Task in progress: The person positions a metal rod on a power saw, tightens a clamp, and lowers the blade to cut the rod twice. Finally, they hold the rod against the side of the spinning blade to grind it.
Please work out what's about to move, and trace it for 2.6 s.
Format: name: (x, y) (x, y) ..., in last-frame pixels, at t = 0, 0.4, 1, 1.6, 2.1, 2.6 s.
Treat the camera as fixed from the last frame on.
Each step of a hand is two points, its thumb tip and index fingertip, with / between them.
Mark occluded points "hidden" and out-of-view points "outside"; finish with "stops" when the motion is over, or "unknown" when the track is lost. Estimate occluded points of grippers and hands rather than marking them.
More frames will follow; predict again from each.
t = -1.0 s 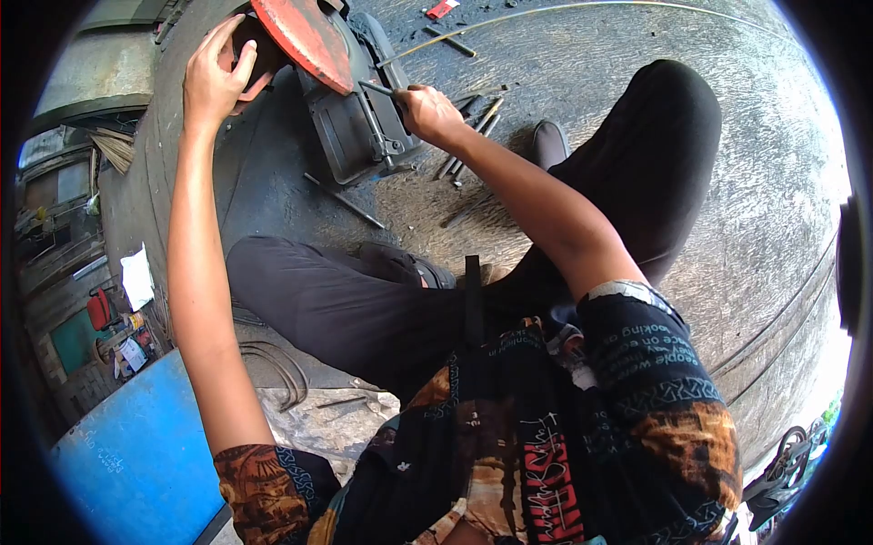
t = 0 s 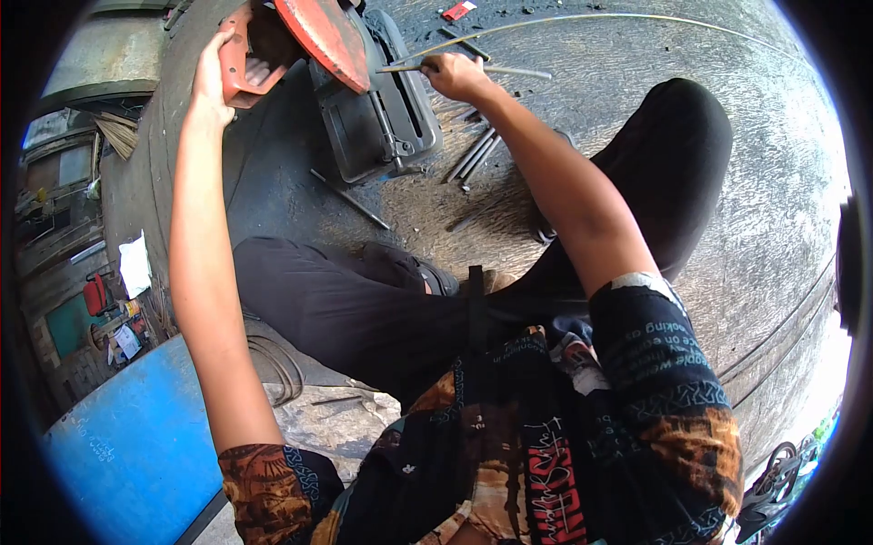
metal rod: (464, 69) (465, 57) (415, 50) (424, 51) (456, 52) (486, 4)
left hand: (234, 28)/(242, 44) (235, 24)/(248, 40) (259, 18)/outside (255, 17)/outside (254, 18)/outside (229, 25)/(228, 12)
right hand: (425, 70)/(422, 67) (427, 57)/(426, 54) (418, 53)/(420, 52) (417, 56)/(420, 55) (416, 60)/(420, 59) outside

